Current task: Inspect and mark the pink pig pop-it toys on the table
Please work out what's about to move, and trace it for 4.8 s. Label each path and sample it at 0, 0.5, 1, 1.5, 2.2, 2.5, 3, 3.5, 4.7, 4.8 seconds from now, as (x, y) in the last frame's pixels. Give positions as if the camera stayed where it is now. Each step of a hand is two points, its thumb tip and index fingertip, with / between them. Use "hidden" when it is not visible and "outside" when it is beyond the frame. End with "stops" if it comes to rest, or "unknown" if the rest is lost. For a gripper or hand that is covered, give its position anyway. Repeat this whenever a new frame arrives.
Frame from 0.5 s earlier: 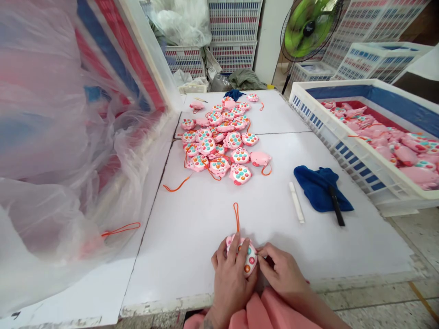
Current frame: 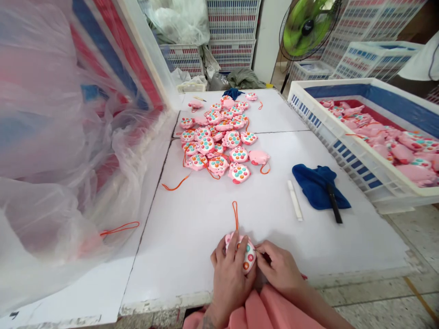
red craft knife: (259, 252) (260, 253) (259, 252) (260, 252) (262, 249) (260, 248) (352, 222) outside (259, 251) (259, 251)
left hand: (248, 260)/(247, 239) (248, 261)/(247, 239) (248, 261)/(247, 239) (249, 261)/(247, 239) (244, 250)/(248, 232) unknown
right hand: (259, 254)/(256, 258) (259, 255)/(255, 258) (259, 256)/(256, 258) (259, 255)/(256, 258) (256, 250)/(254, 247) (255, 250)/(254, 246) (345, 219)/(341, 219) outside (260, 257)/(251, 258) (259, 256)/(253, 258)

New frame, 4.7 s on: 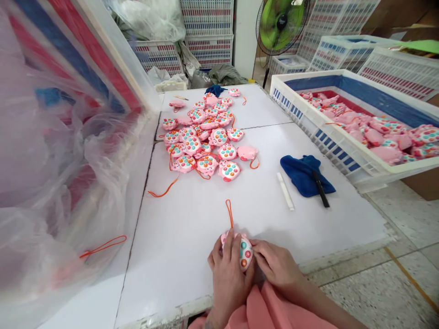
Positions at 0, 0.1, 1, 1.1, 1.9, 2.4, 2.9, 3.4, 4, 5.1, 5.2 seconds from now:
pink pig pop-it toy: (239, 250) (239, 250) (239, 250) (239, 251) (238, 250) (240, 251) (235, 250) (244, 250) (244, 251) (240, 239) (250, 251)
red craft knife: (255, 248) (255, 248) (256, 248) (255, 249) (255, 247) (257, 250) (263, 189) stops
left hand: (246, 257)/(239, 237) (245, 257)/(240, 237) (246, 258)/(240, 237) (245, 257)/(239, 236) (244, 256)/(239, 236) (245, 257)/(241, 236) (240, 259)/(232, 237) (248, 260)/(220, 228) (234, 243)/(229, 224) (243, 244)/(232, 222) (256, 253)/(249, 225)
right hand: (257, 253)/(248, 255) (257, 252)/(250, 255) (257, 255)/(250, 255) (256, 255)/(250, 257) (255, 251)/(250, 255) (257, 257)/(249, 259) (241, 258)/(234, 228) (251, 234)/(239, 230) (251, 244)/(241, 224) (251, 230)/(240, 215) (249, 230)/(237, 216)

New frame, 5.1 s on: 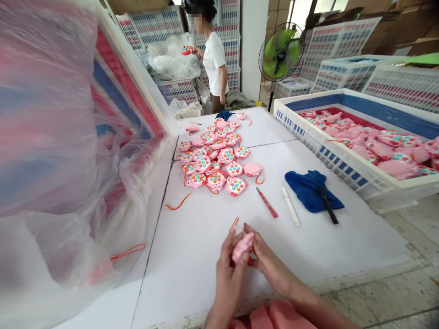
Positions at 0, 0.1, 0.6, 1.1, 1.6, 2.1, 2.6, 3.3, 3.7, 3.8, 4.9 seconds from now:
pink pig pop-it toy: (244, 248) (252, 259) (286, 187) (286, 182) (286, 182) (286, 182) (286, 182) (286, 182) (286, 182) (286, 182) (295, 168)
pink pig pop-it toy: (236, 186) (236, 186) (236, 186) (240, 206) (238, 248) (244, 247) (241, 247) (254, 243) (260, 255) (259, 255) (297, 160)
left hand: (247, 254)/(238, 233) (259, 263)/(252, 236) (220, 205)/(220, 194) (243, 217)/(241, 203) (233, 250)/(226, 228) (254, 260)/(231, 227) (234, 240)/(230, 226) (232, 244)/(218, 221) (256, 224)/(259, 211) (250, 222)/(252, 210) (238, 230)/(244, 219)
right hand: (254, 240)/(246, 227) (252, 240)/(242, 228) (276, 185)/(280, 174) (250, 214)/(250, 202) (244, 233)/(238, 225) (249, 235)/(241, 226) (248, 242)/(240, 225) (265, 221)/(243, 226) (264, 243)/(243, 234) (262, 262)/(246, 236) (295, 158)/(298, 155)

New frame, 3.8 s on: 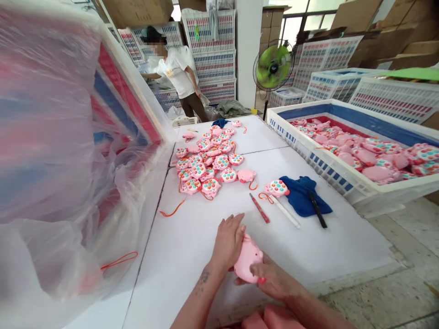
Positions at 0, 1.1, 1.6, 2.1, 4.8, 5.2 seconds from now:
pink pig pop-it toy: (276, 187) (287, 174) hidden hidden hidden hidden
pink pig pop-it toy: (249, 260) (288, 167) hidden hidden hidden hidden
pink pig pop-it toy: hidden hidden hidden hidden (261, 214) (240, 241)
bunch of pink pig pop-it toys: (206, 173) (206, 173) (206, 173) (206, 173) (219, 198) (219, 198)
left hand: (242, 228)/(245, 216) (232, 236)/(238, 225) (221, 216)/(222, 207) (196, 165)/(192, 159) unknown
right hand: (252, 267)/(238, 242) (286, 165)/(289, 162) (275, 154)/(274, 146) (211, 160)/(212, 155) (273, 205)/(258, 199) (250, 247)/(243, 234)

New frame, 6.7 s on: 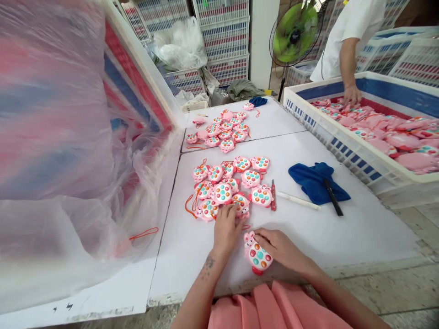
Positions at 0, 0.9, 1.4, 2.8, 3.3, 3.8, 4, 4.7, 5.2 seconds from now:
red craft knife: (273, 195) (273, 195) (273, 192) (263, 215) (259, 223) (261, 224) (256, 222) stops
pink pig pop-it toy: (239, 206) (254, 225) (238, 231) (239, 235) (236, 235) (233, 235) stops
left hand: (242, 220)/(241, 207) (257, 229)/(248, 210) (238, 231)/(231, 219) (248, 246)/(233, 222) (240, 235)/(233, 222) (237, 233)/(230, 224) stops
right hand: (256, 236)/(253, 242) (259, 233)/(254, 218) (272, 206)/(271, 198) (263, 220)/(260, 212) (259, 226)/(251, 220) (246, 230)/(238, 227) (244, 229)/(234, 226) (243, 230)/(234, 228) (243, 231)/(233, 230)

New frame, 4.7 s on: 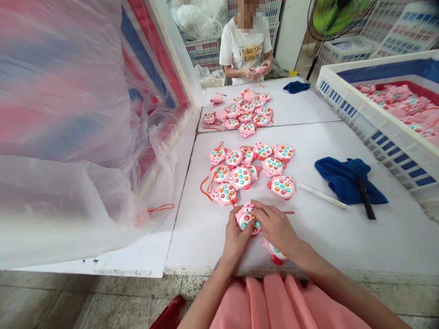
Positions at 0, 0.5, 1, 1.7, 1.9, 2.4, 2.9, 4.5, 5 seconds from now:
red craft knife: (279, 212) (279, 214) (280, 215) (287, 207) (324, 203) stops
pink pig pop-it toy: (248, 219) (248, 219) (247, 220) (250, 220) (249, 218) (259, 220) (296, 237) hidden hidden
pink pig pop-it toy: (224, 194) (224, 194) (224, 194) (224, 194) (224, 194) (224, 194) (224, 194) (226, 193) (244, 206)
left hand: (253, 220)/(244, 208) (253, 221)/(244, 209) (253, 222)/(244, 209) (251, 221)/(244, 209) (242, 212)/(243, 205) (269, 233)/(253, 206) (284, 260)/(267, 216) (235, 205)/(223, 188) (249, 218)/(239, 194)
right hand: (261, 216)/(251, 214) (261, 218)/(250, 216) (262, 217)/(251, 217) (275, 205)/(265, 199) (276, 206)/(274, 189) (266, 220)/(259, 212) (305, 224)/(297, 218) unknown

